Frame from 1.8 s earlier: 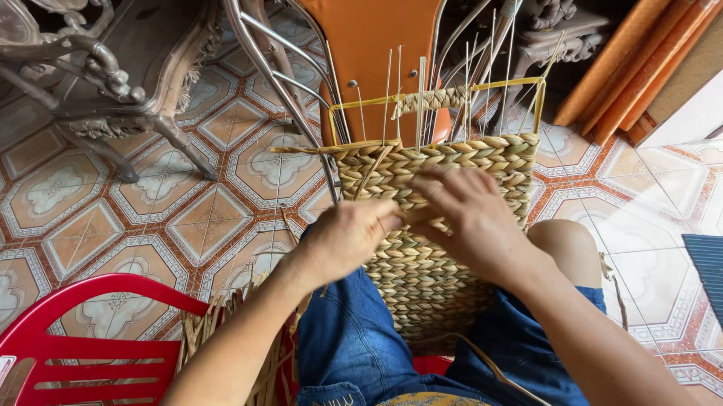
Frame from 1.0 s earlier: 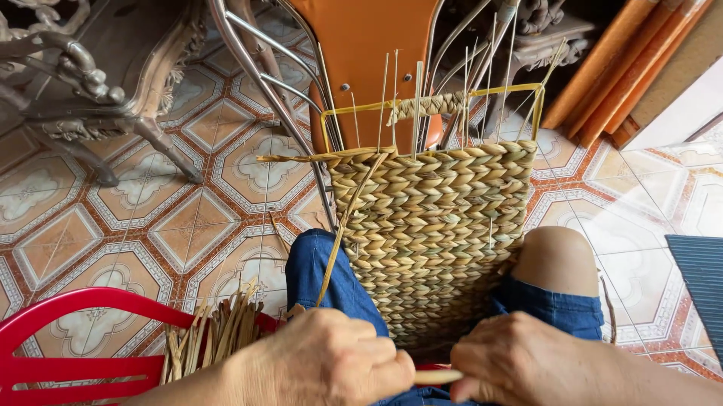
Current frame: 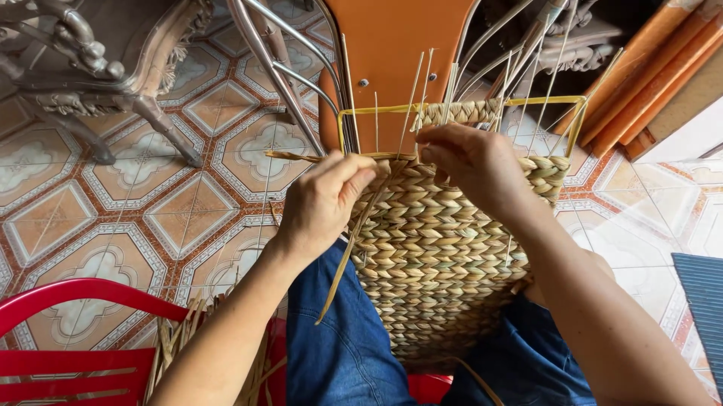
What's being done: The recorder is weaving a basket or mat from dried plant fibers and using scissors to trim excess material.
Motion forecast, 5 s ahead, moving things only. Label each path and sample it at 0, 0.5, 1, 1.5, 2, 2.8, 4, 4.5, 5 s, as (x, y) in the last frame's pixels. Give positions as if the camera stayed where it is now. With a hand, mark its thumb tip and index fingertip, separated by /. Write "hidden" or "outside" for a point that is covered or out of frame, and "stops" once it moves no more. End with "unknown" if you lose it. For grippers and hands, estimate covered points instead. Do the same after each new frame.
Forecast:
long dried fiber strand: (390, 164) (401, 164) (385, 156) (366, 160) (376, 126) (360, 161) (322, 133) (286, 183) (338, 155)
thin dried fiber strand: (348, 246) (348, 246) (348, 246) (342, 165) hidden hidden hidden hidden hidden
left hand: (371, 176)/(373, 169) (393, 162)/(395, 154) (382, 161)/(385, 152) (353, 167)/(356, 165) (379, 144)/(381, 131) (352, 175)/(355, 152) (310, 136)/(335, 134) (322, 170)/(332, 153) (339, 161)/(333, 158)
right hand: (429, 155)/(421, 138) (413, 178)/(419, 171) (396, 156)/(403, 156) (383, 147)/(380, 135) (387, 141)/(386, 135) (379, 138)/(376, 123) (360, 136)/(356, 136) (359, 137)/(356, 135) (362, 142)/(368, 131)

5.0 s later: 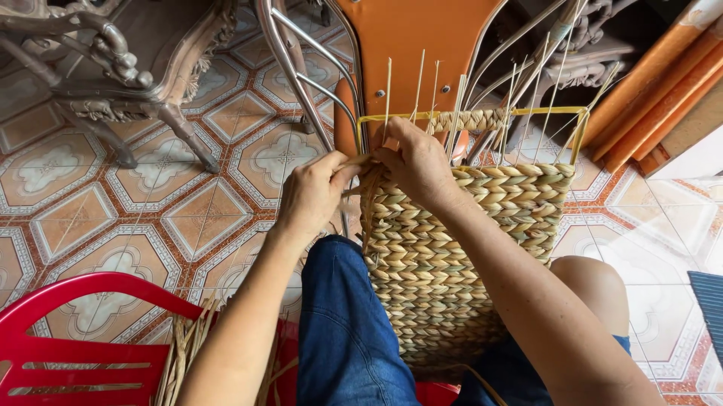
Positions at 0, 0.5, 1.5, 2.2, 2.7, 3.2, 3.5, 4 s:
long dried fiber strand: (356, 164) (346, 167) (345, 207) (350, 189) (342, 196) (348, 185) (333, 170) (353, 167)
left hand: (355, 169)/(349, 166) (366, 193)/(353, 191) (352, 142)/(368, 135) (341, 145)/(356, 151) (275, 155)/(277, 146) (367, 212)/(341, 192) (344, 172)/(350, 168) (355, 160)/(361, 154)
right hand: (378, 152)/(384, 142) (387, 140)/(390, 137) (385, 178)/(376, 140) (399, 148)/(383, 128) (345, 154)/(338, 139) (335, 164)/(338, 152) (333, 148)/(343, 143) (330, 153)/(329, 143)

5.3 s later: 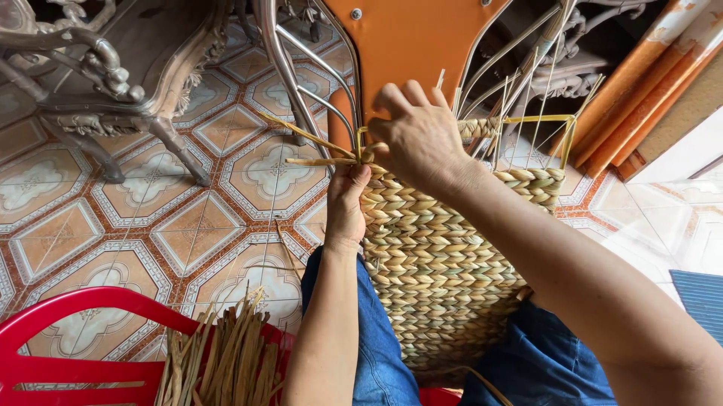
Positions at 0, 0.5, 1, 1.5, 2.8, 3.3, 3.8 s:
woven fiber panel on yellow wire frame: (456, 248) (453, 251) (459, 244) (461, 231) (457, 233) (463, 235) (461, 238)
long dried fiber strand: (368, 156) (369, 169) (386, 249) (408, 229) (367, 204) (507, 127) (408, 202)
left hand: (364, 167)/(369, 152) (348, 160)/(359, 156) (361, 163)/(361, 153) (376, 157)/(377, 149) (372, 144)/(370, 145) (390, 141)/(385, 141) (381, 152)/(383, 147)
right hand: (369, 152)/(375, 136) (368, 164)/(395, 161) (427, 331)/(432, 318) (405, 159)/(400, 142) (368, 221)/(378, 217) (501, 103)/(481, 113) (404, 148)/(401, 133)

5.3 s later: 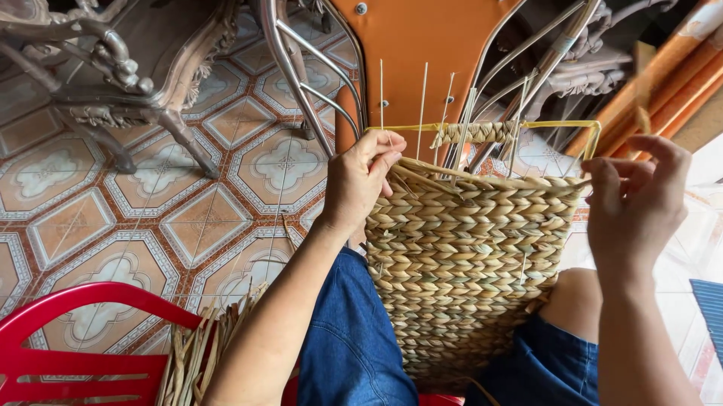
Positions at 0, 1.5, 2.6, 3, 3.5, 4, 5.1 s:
long dried fiber strand: (542, 180) (430, 164) (436, 164) stops
wide dried fiber strand: hidden hidden hidden hidden hidden (228, 340) (219, 257)
left hand: (398, 150)/(401, 142) (417, 150)/(424, 147) (217, 371)/(207, 373) (213, 370)/(199, 369) (222, 347)/(222, 348) (228, 364)/(231, 359) (222, 266)/(225, 256)
right hand: (607, 163)/(635, 147) (437, 166)/(451, 163) (453, 167)/(464, 168) stops

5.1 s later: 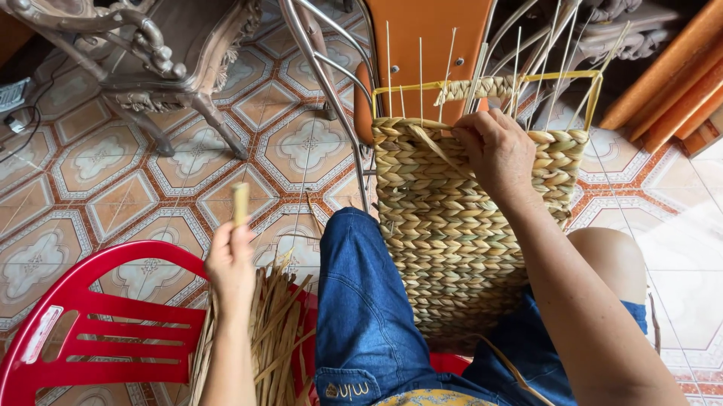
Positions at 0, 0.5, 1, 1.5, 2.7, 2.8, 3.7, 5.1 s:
woven fiber panel on yellow wire frame: (470, 214) (458, 203) (452, 199) (454, 194) (453, 204) (453, 203) (463, 205) (460, 207)
wide dried fiber strand: (239, 220) (444, 158) (487, 153) (539, 145) (453, 102) (492, 40) (461, 76) (409, 95)
left hand: (242, 228)/(245, 220) (436, 160)/(440, 146) (407, 122)/(406, 110) (400, 134)/(397, 126) (416, 128)/(405, 129) (420, 139)/(409, 138) (421, 113)/(428, 125) (424, 118)/(435, 120)
right hand: (456, 130)/(464, 129) (483, 148)/(477, 140) (683, 118)/(683, 107) (428, 121)/(431, 112) (471, 77)/(487, 78) (445, 78)/(455, 73) (447, 114)/(451, 104) (445, 115)/(449, 105)

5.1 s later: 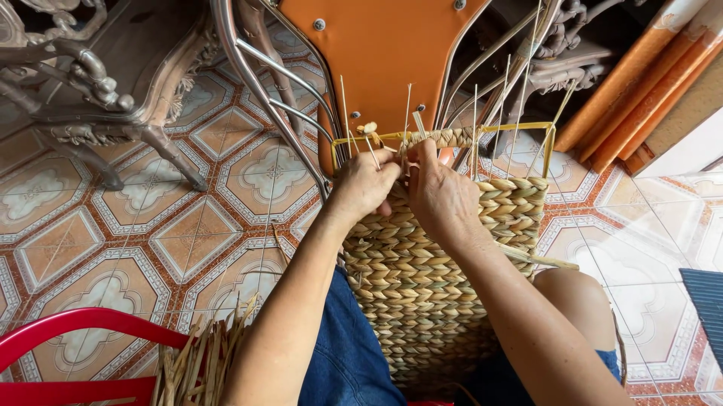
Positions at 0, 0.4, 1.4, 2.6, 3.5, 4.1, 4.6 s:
woven fiber panel on yellow wire frame: (434, 262) (437, 266) (443, 257) (440, 259) (421, 251) stops
wide dried fiber strand: (378, 138) (357, 142) (460, 152) (533, 197) (501, 194) stops
left hand: (394, 166)/(405, 165) (397, 170)/(404, 157) (396, 154)/(401, 155) (347, 170)/(368, 177) (326, 176)/(349, 183) (323, 172)/(347, 178) (323, 170)/(345, 175)
right hand: (416, 164)/(420, 154) (421, 175)/(418, 159) (500, 156)/(508, 147) (593, 180)/(581, 185) (510, 237)/(505, 235) (520, 249)/(514, 252) (542, 255)/(538, 262)

